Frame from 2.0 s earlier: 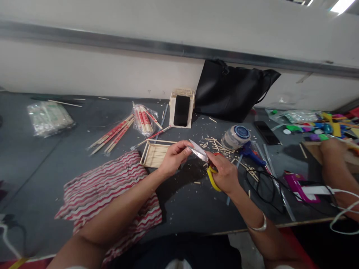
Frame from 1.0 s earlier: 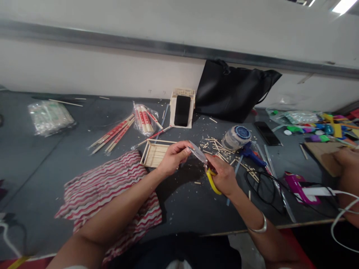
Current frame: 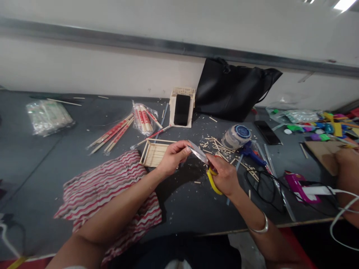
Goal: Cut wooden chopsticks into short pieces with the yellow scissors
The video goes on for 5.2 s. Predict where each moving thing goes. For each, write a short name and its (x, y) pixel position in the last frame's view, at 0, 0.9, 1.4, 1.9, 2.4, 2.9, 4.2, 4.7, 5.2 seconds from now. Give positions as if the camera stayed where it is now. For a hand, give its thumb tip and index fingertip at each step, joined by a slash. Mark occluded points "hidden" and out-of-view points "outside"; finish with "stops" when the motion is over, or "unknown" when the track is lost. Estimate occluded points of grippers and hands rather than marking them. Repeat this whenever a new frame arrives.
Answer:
yellow-handled scissors: (208, 164) (207, 164) (208, 160) (222, 160) (223, 155) (216, 159) (206, 164) (204, 168) (212, 163)
short wooden chopstick piece: (188, 148) (188, 147) (195, 149) (204, 162) (201, 173) (202, 170) (198, 164) (198, 164) (204, 163)
left hand: (195, 148)/(191, 151) (195, 148)/(191, 152) (198, 146)/(195, 153) (209, 162)/(202, 167) (203, 178)/(203, 168) (205, 165)/(203, 164) (204, 165)/(197, 149) (203, 163)/(201, 155) (208, 165)/(204, 167)
right hand: (212, 167)/(202, 156) (209, 166)/(201, 155) (207, 161)/(203, 154) (207, 163)/(210, 152) (208, 161)/(210, 147) (201, 163)/(203, 153) (201, 166)/(200, 157) (202, 167)/(197, 159) (200, 166)/(205, 149)

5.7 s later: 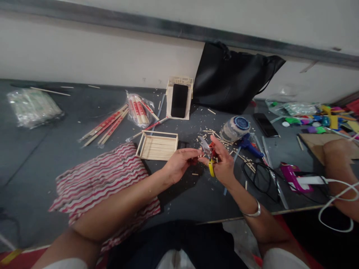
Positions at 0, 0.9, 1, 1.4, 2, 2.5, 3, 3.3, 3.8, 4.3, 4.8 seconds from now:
short wooden chopstick piece: (201, 153) (201, 154) (201, 153) (201, 154) (196, 142) (196, 140) (197, 138) (196, 142) (191, 147) stops
left hand: (203, 154)/(196, 157) (203, 154)/(194, 159) (203, 153)/(195, 157) (204, 153)/(195, 159) (200, 143)/(200, 145) (200, 142)/(197, 143) (199, 139)/(197, 140) (202, 145)/(197, 151) (199, 149)/(201, 151) (198, 149)/(197, 152) (198, 149)/(198, 151)
right hand: (197, 159)/(207, 137) (198, 158)/(208, 137) (199, 158)/(210, 136) (199, 158)/(208, 137) (199, 156)/(206, 140) (199, 157)/(203, 143) (199, 157)/(203, 143) (197, 160)/(199, 144) (200, 160)/(201, 143) (200, 159)/(198, 145) (200, 159)/(197, 144)

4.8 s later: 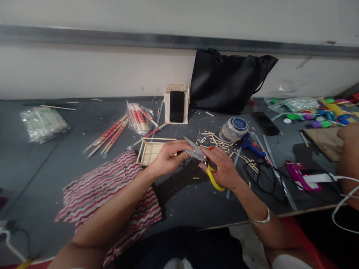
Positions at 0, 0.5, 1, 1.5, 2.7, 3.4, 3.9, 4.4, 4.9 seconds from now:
yellow-handled scissors: (206, 161) (206, 161) (212, 157) (206, 161) (207, 158) (219, 154) (211, 161) (207, 159) (207, 160)
short wooden chopstick piece: (187, 152) (188, 150) (195, 150) (187, 153) (191, 150) (202, 156) (197, 149) (189, 150) (189, 150)
left hand: (195, 153)/(196, 155) (196, 153)/(196, 155) (196, 149)/(197, 154) (197, 154)/(191, 159) (198, 154)/(197, 157) (204, 159)/(203, 158) (200, 150)/(199, 152) (198, 152)/(194, 150) (198, 152)/(195, 153)
right hand: (200, 163)/(196, 148) (202, 161)/(196, 148) (206, 156)/(202, 143) (203, 161)/(196, 149) (206, 159)/(198, 146) (203, 158)/(203, 144) (205, 158)/(200, 148) (208, 159)/(199, 147) (208, 160)/(197, 148)

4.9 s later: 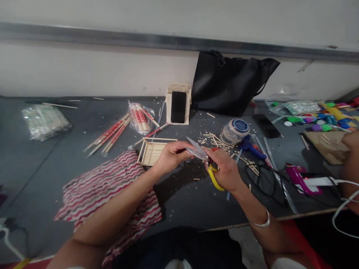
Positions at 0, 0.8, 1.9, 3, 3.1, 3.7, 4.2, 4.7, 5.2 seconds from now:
yellow-handled scissors: (208, 161) (207, 161) (208, 161) (206, 160) (206, 160) (206, 161) (205, 164) (203, 167) (204, 166)
short wooden chopstick piece: (190, 151) (188, 150) (192, 151) (186, 152) (185, 153) (187, 152) (185, 155) stops
left hand: (199, 153)/(196, 154) (199, 154)/(196, 153) (200, 153)/(196, 155) (196, 155)/(193, 158) (194, 156)/(191, 159) (197, 157)/(193, 159) (192, 160)/(189, 160) (186, 165)/(188, 162) (186, 165)/(186, 161)
right hand: (209, 161)/(198, 148) (208, 161)/(199, 147) (211, 162)/(199, 148) (208, 162)/(198, 149) (208, 162)/(198, 150) (208, 163)/(199, 151) (207, 167)/(195, 154) stops

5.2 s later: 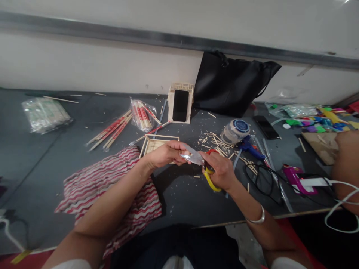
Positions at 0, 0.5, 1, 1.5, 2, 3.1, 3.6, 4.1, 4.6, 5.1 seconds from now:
yellow-handled scissors: (204, 164) (204, 165) (204, 165) (203, 164) (204, 165) (205, 160) (205, 162) (206, 161) (206, 161) (213, 158)
short wooden chopstick piece: (185, 154) (185, 155) (184, 155) (183, 155) (184, 155) (189, 149) (187, 149) (187, 148) (187, 148) (193, 147)
left hand: (188, 162)/(188, 158) (187, 163)/(189, 160) (186, 162)/(189, 159) (186, 163)/(183, 161) (186, 163)/(190, 159) (195, 153)/(192, 151) (194, 155)/(190, 150) (195, 153)/(190, 151) (196, 152)/(192, 152) (195, 145)/(195, 149)
right hand: (206, 165)/(195, 152) (205, 165)/(194, 156) (206, 165)/(196, 155) (205, 164)/(195, 153) (206, 165)/(196, 155) (206, 161)/(199, 150) (208, 162)/(198, 150) (209, 162)/(198, 149) (209, 162)/(199, 149) (208, 155)/(205, 147)

